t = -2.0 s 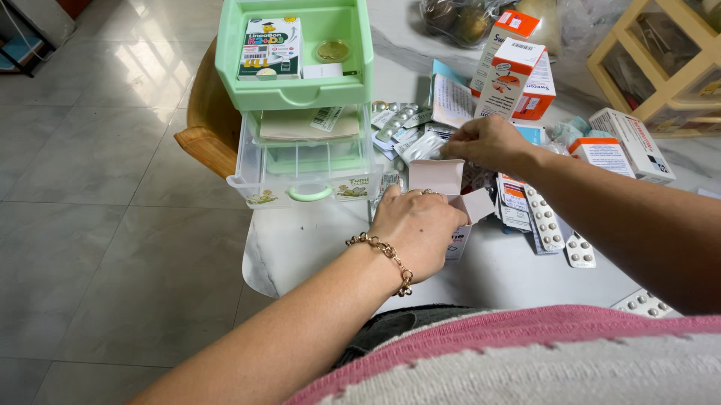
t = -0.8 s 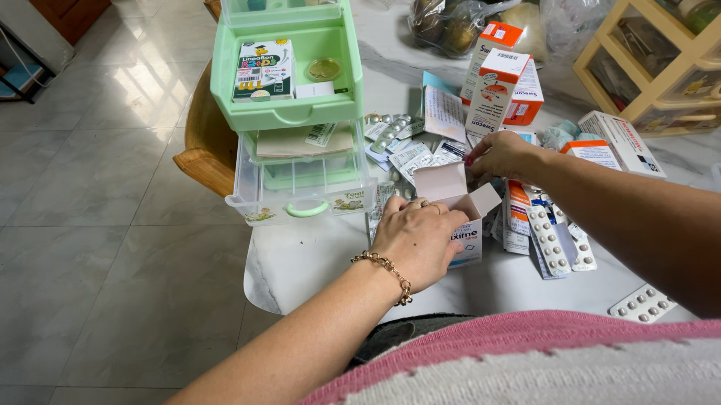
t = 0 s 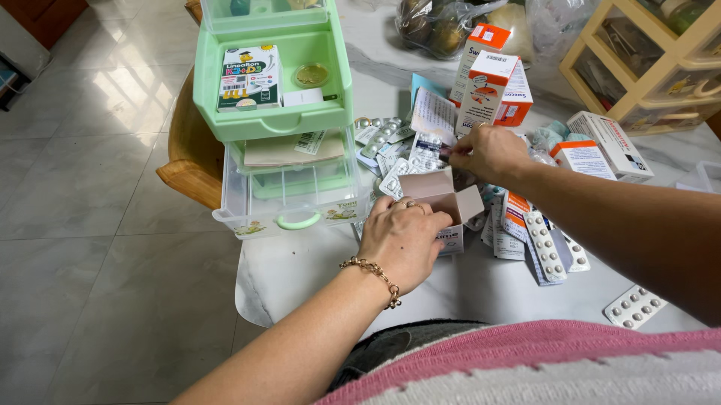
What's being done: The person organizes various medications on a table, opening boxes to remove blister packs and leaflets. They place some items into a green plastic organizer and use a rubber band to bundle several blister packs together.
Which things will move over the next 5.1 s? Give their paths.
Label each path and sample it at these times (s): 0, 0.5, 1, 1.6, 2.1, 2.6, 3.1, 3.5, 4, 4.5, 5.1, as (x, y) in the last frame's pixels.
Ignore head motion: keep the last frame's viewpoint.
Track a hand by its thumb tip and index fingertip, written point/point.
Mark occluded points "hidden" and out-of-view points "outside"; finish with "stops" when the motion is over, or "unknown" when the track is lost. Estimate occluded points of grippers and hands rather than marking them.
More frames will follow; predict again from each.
open white medicine box: (444, 217) (442, 202) (451, 214) (439, 199) (438, 218) (443, 210) stops
pink and white sachet: (447, 152) (479, 127) (458, 181) (485, 176) (446, 198) hidden hidden hidden hidden hidden hidden
orange and white sachet: (516, 214) (516, 214) (516, 214) (516, 214) (516, 214) (516, 214) (515, 180) (514, 170) (519, 195) (514, 199) (508, 202)
left hand: (438, 245)/(445, 229) (439, 226)/(447, 192) (439, 231)/(434, 195) (435, 231)/(435, 215) (428, 236)/(418, 200) (431, 234)/(430, 216) (433, 233)/(433, 222) stops
right hand: (452, 162)/(458, 153) (500, 119)/(503, 112) (456, 188)/(451, 171) (492, 145)/(475, 144) (455, 186)/(445, 172) (486, 190)/(475, 178) (530, 169)/(541, 168) (547, 151)/(545, 153) (537, 155)/(523, 166) (531, 157)/(516, 169) (524, 160)/(507, 168)

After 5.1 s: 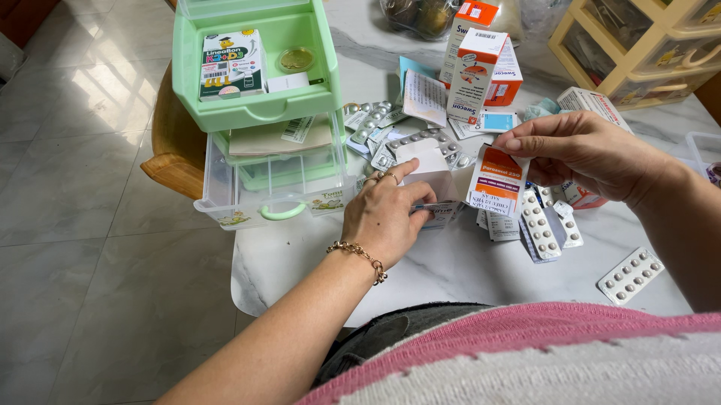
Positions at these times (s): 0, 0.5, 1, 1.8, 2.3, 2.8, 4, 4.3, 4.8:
orange and white sachet: (498, 181) (494, 184) (493, 177) (504, 128) (507, 128) (508, 129) (436, 196) (437, 216) (437, 216)
white printed sachet: (504, 226) (504, 226) (504, 226) (504, 226) (504, 226) (504, 226) (504, 226) (504, 226) (506, 171)
right hand: (514, 140)/(498, 149) (508, 145)/(493, 151) (514, 139)/(497, 142) (516, 141)/(506, 141) (518, 142)/(521, 134) (519, 144)/(532, 131) (451, 190)/(447, 184) (504, 214)/(506, 172) (521, 162)/(523, 162)

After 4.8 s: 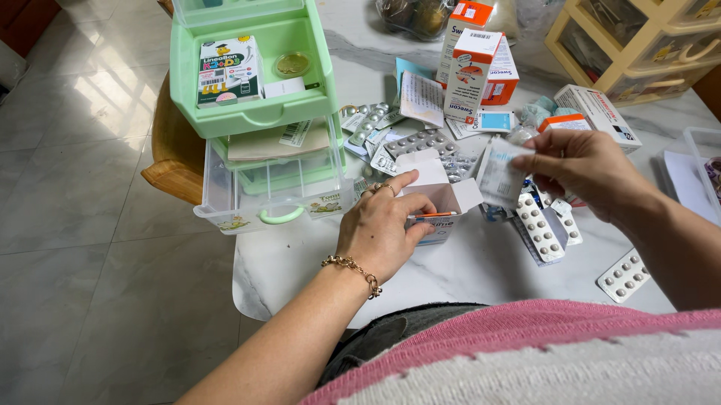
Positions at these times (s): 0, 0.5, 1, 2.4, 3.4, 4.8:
open white medicine box: (437, 207) (440, 222) (436, 221) (437, 212) (444, 235) (441, 230)
white printed sachet: (504, 172) (449, 176) hidden hidden hidden hidden
orange and white sachet: hidden hidden hidden (500, 179) (440, 226) (441, 208)
left hand: (431, 230)/(430, 218) (430, 232)/(431, 212) (428, 230)/(425, 198) (429, 240)/(422, 229) (436, 256)/(422, 210) (437, 243)/(424, 199)
right hand: (521, 163)/(522, 163) (477, 165)/(481, 166) (458, 217)/(427, 204) (501, 158)/(497, 157) (447, 225)/(439, 219) (451, 209)/(452, 200)

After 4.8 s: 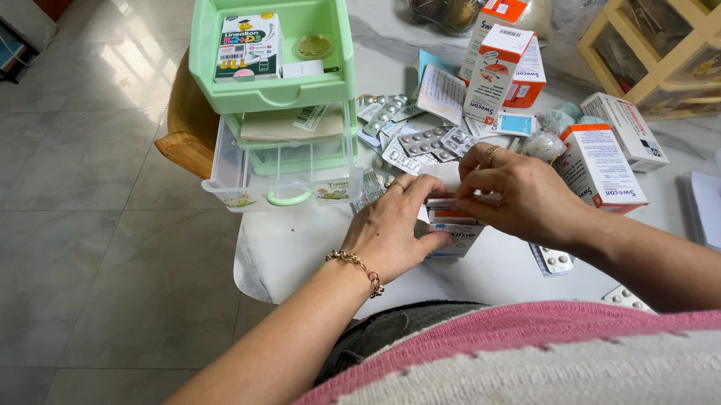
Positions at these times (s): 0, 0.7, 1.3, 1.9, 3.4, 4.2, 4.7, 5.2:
orange and white sachet: (454, 206) (459, 215) (463, 222) hidden hidden hidden hidden hidden
blue and white sachet: hidden hidden hidden hidden (487, 175) (454, 216) (461, 208) (443, 211)
left hand: (446, 242)/(436, 195) (443, 242)/(440, 225) (443, 246)/(442, 230) (427, 248)/(433, 224) (440, 246)/(435, 207) (436, 244)/(434, 204) stops
right hand: (464, 209)/(465, 199) (466, 209)/(467, 203) (420, 133)/(409, 126) (383, 142)/(394, 111) (511, 172)/(501, 165) (481, 215)/(451, 198) (490, 199)/(467, 181) (478, 221)/(445, 203)

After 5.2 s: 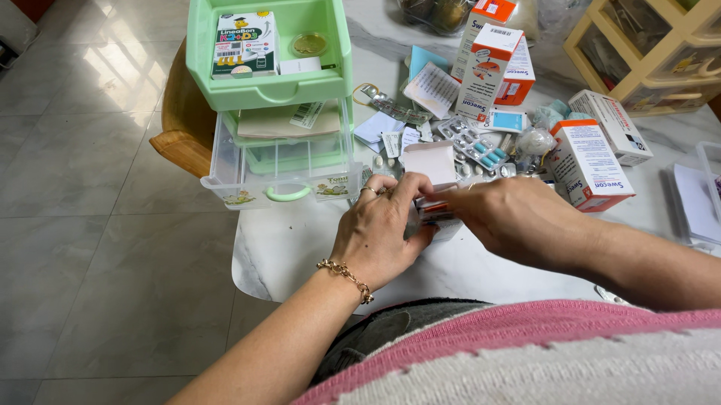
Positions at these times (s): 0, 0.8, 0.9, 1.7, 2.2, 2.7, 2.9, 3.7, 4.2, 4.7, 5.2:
open white medicine box: (437, 213) (448, 206) (446, 205) (447, 203) (447, 199) (442, 209) (444, 209) (442, 214) (443, 222) stops
blue and white sachet: hidden hidden hidden (503, 99) (488, 135) (448, 203) (450, 207) hidden hidden hidden hidden
left hand: (426, 233)/(425, 194) (441, 235)/(436, 200) (437, 236)/(434, 200) (441, 235)/(442, 199) (433, 230)/(437, 217) (428, 233)/(429, 223) (431, 236)/(423, 222) (432, 229)/(428, 194) (433, 253)/(440, 230) stops
right hand: (469, 213)/(437, 197) (393, 157)/(399, 127) (391, 164)/(398, 128) (524, 86)/(508, 97) (513, 140)/(505, 138) (462, 196)/(438, 190) (468, 192)/(440, 198) (438, 196)/(436, 190) (454, 139)/(454, 127) (506, 172)/(512, 165) (539, 219)/(556, 215)

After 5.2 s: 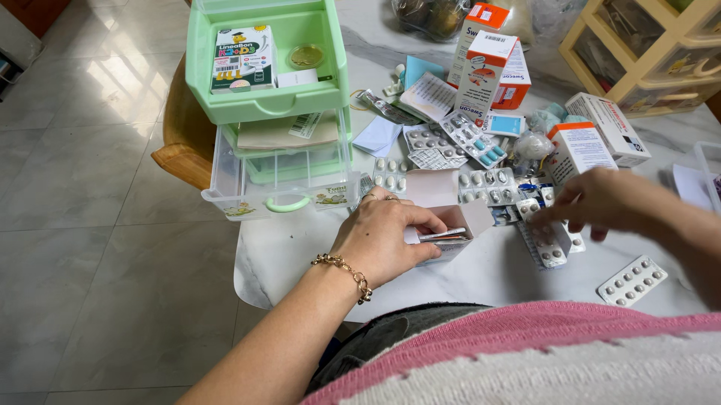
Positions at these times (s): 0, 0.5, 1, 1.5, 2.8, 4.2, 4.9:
blue and white sachet: (505, 125) (505, 125) (505, 125) (505, 125) (496, 131) (465, 194) hidden
blister pack of round white pills: (542, 234) (495, 256) stops
left hand: (437, 257)/(441, 234) (440, 255)/(444, 233) (441, 256)/(445, 235) (443, 255)/(447, 222) (430, 221)/(442, 189) (425, 209)/(428, 199) (439, 207)/(433, 213)
right hand: (543, 219)/(559, 215) (513, 207)/(515, 171) (564, 151)/(558, 149) (532, 214)/(530, 198) (490, 139)/(500, 115) (485, 200)/(482, 184) (462, 203)/(457, 198)

